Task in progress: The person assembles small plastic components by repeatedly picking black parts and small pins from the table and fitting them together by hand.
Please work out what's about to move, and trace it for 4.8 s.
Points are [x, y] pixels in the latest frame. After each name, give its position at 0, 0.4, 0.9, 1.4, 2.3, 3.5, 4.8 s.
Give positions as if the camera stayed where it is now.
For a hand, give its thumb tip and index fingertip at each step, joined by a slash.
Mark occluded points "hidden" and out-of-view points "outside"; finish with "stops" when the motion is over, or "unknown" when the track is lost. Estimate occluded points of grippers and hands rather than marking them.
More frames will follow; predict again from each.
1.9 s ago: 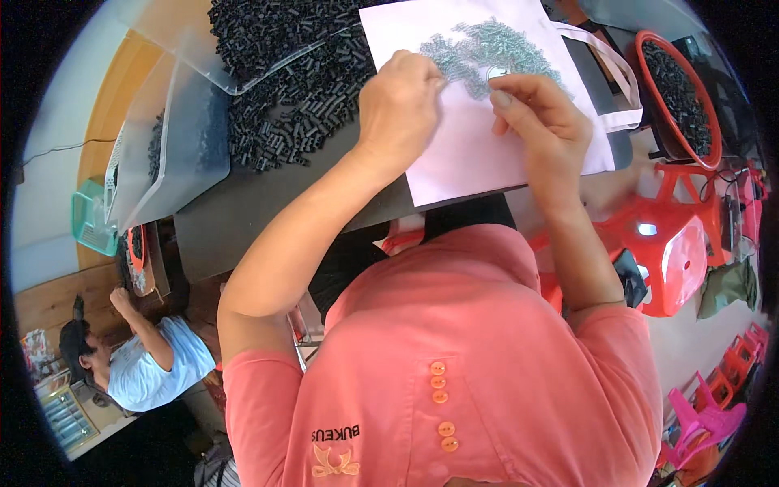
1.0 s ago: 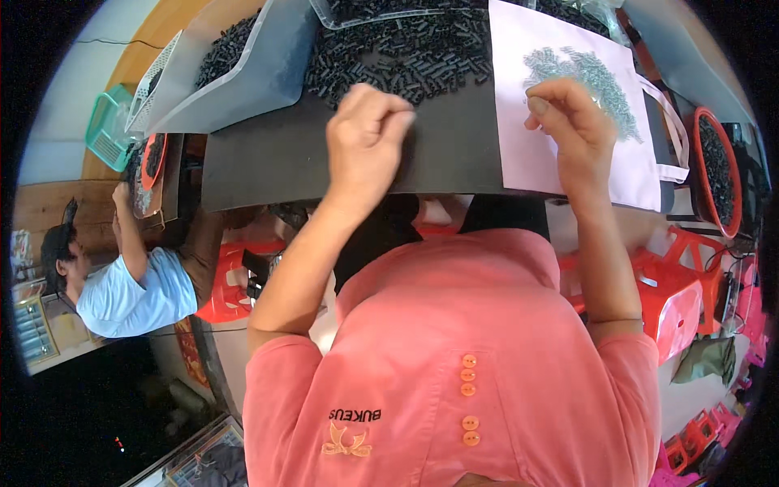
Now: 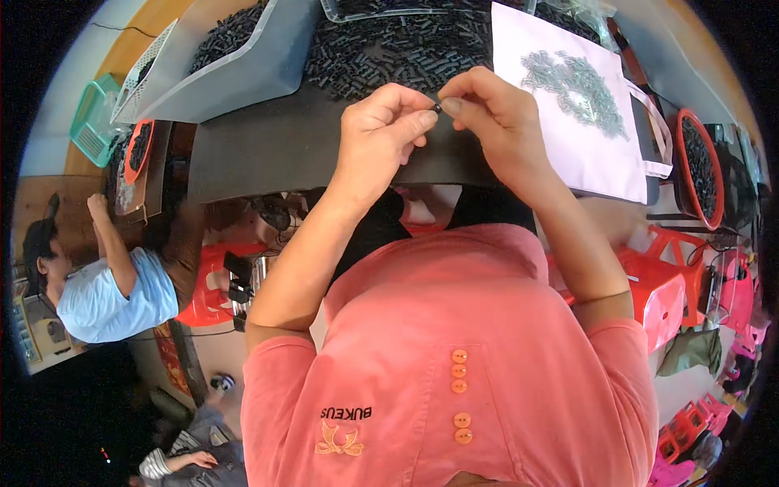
black plastic barrel: [433, 108] [434, 118] [422, 116] [417, 116] [420, 118] [442, 105] [443, 118]
left hand: [432, 115]/[432, 109] [435, 118]/[440, 115] [423, 120]/[426, 115] [413, 117]/[415, 113] [419, 126]/[424, 119] [438, 109]/[441, 102] [445, 124]/[443, 119]
right hand: [451, 106]/[449, 97] [447, 129]/[442, 115] [437, 113]/[428, 105] [431, 117]/[422, 107] [399, 54]/[394, 44] [449, 91]/[437, 87] [454, 116]/[453, 108]

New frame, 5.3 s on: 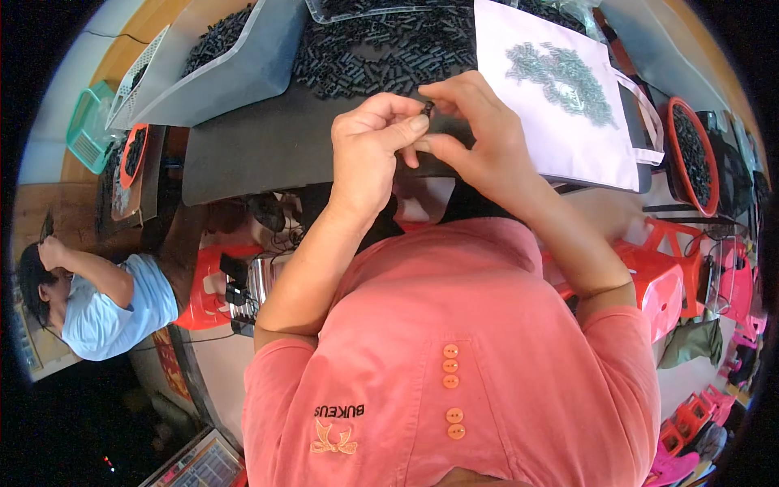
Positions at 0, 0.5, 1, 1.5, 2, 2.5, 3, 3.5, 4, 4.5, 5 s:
black plastic barrel: [427, 111] [441, 143] hidden hidden hidden hidden hidden hidden hidden hidden hidden
black plastic barrel: hidden hidden hidden hidden hidden hidden hidden hidden [446, 85] [435, 118] [426, 135]
small metal spring: hidden hidden hidden hidden hidden [527, 81] [504, 76] [499, 80] [450, 76] hidden hidden
left hand: [425, 115]/[427, 113] [441, 144]/[445, 153] [313, 45]/[315, 40] [473, 57]/[471, 51] [516, 85]/[510, 81] [524, 78]/[527, 93] [375, 56]/[373, 48] [380, 49]/[379, 43] [439, 88]/[441, 86] [434, 116]/[436, 116] [426, 144]/[427, 135]
right hand: [434, 128]/[432, 102] [440, 158]/[444, 134] [466, 130]/[480, 99] [554, 103]/[553, 96] [555, 107]/[553, 102] [536, 94]/[532, 77] [511, 82]/[506, 74] [505, 86]/[502, 78] [462, 80]/[460, 70] [451, 125]/[441, 110] [388, 63]/[381, 56]

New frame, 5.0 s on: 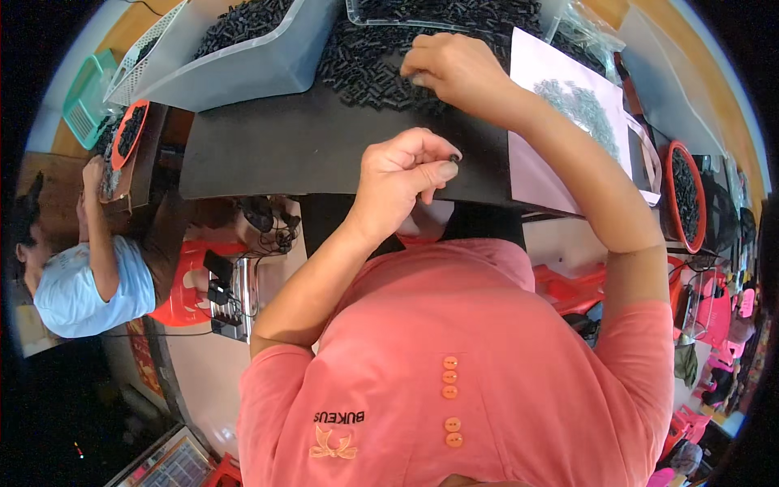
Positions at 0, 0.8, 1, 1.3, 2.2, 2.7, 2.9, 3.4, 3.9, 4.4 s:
black plastic barrel: [454, 158] [456, 169] [458, 171] [457, 171] [460, 174] [460, 175] [426, 157] [373, 97] [434, 106] [474, 121]
small black plastic plunger: hidden hidden hidden hidden hidden hidden hidden hidden [449, 86] [478, 115]
left hand: [453, 167]/[454, 159] [457, 179]/[454, 170] [457, 181]/[454, 171] [454, 182]/[454, 173] [456, 184]/[456, 173] [457, 184]/[456, 173] [419, 165]/[423, 154] [371, 99]/[373, 98] [434, 110]/[435, 105] [473, 126]/[472, 122]
right hand: [419, 77]/[412, 69] [457, 51]/[448, 41] [452, 51]/[441, 39] [432, 54]/[419, 44] [416, 57]/[401, 41] [447, 46]/[441, 39] [433, 54]/[429, 48] [419, 73]/[415, 66] [458, 88]/[454, 83] [492, 116]/[481, 107]

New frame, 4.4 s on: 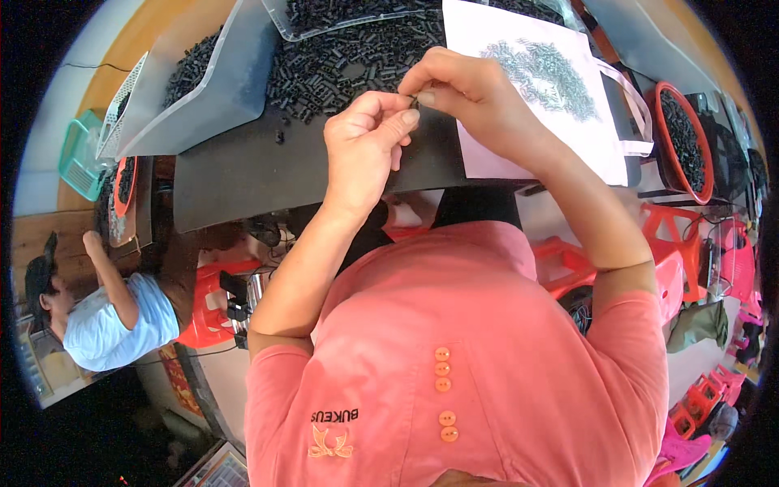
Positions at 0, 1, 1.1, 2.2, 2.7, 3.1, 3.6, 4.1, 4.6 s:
black plastic barrel: [414, 106] [409, 118] [410, 119] [402, 128] [405, 135] [412, 139] [405, 139] hidden hidden
small black plastic plunger: [413, 99] [409, 110] [410, 110] [402, 122] [404, 127] [409, 132] hidden hidden hidden
left hand: [413, 111]/[413, 107] [411, 124]/[409, 118] [412, 125]/[410, 119] [403, 131]/[406, 129] [402, 133]/[403, 130] [409, 135]/[411, 142] [409, 144]/[410, 147] [189, 49]/[186, 39] [481, 84]/[485, 72]
right hand: [427, 96]/[413, 91] [424, 112]/[420, 98] [424, 113]/[419, 99] [410, 128]/[410, 117] [411, 145]/[410, 125] [407, 149]/[418, 138] [406, 160]/[411, 138] [456, 156]/[464, 143] [481, 153]/[482, 143]

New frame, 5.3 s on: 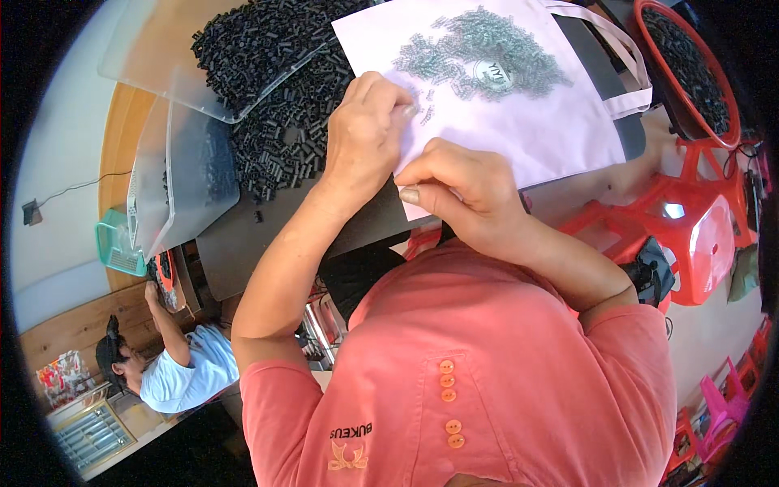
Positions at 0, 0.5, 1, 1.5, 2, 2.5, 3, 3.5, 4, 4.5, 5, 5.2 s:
black plastic barrel: [258, 217] [258, 217] [258, 217] [258, 217] [258, 217] [270, 212] [283, 207] [298, 202] [339, 184] stops
small metal spring: hidden [407, 117] [409, 124] [413, 117] [386, 133] [388, 139] [385, 137] [353, 157] [334, 180] hidden hidden hidden
left hand: [403, 109]/[405, 101] [403, 124]/[398, 119] [406, 131]/[398, 125] [408, 124]/[400, 113] [378, 139]/[366, 121] [262, 201]/[252, 205] [266, 215]/[259, 212] [294, 204]/[298, 198] [333, 185]/[342, 176] [332, 182]/[340, 173] [341, 188]/[342, 178] [345, 190]/[347, 179]
right hand: [419, 191]/[411, 182] [447, 122]/[445, 109] [419, 122]/[428, 131] [448, 93]/[450, 90] [402, 139]/[393, 127] [398, 141]/[394, 134] [393, 140]/[391, 132] [365, 159]/[359, 150] [346, 176]/[336, 170] [358, 197]/[327, 184] [303, 110]/[300, 101] [309, 107]/[307, 98]

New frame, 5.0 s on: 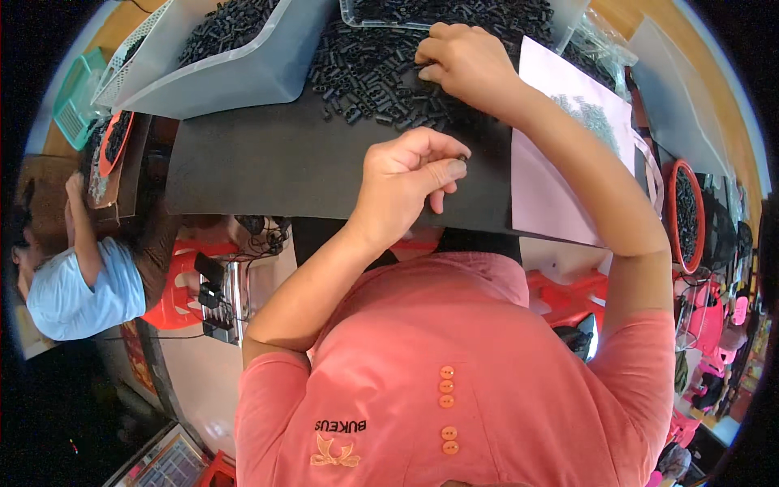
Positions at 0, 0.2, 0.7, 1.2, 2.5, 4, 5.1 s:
black plastic barrel: [463, 158] [463, 161] [463, 162] [456, 150] [471, 150] [480, 147] hidden
left hand: [460, 164]/[462, 156] [461, 168]/[466, 160] [459, 171]/[465, 163] [453, 155]/[457, 147] [466, 149]/[464, 143] [478, 151]/[483, 152] [200, 5]/outside
right hand: [426, 68]/[428, 59] [424, 69]/[427, 60] [423, 67]/[420, 63] [483, 140]/[481, 133] [483, 151]/[480, 141] [475, 166]/[484, 139] [621, 150]/[629, 136]

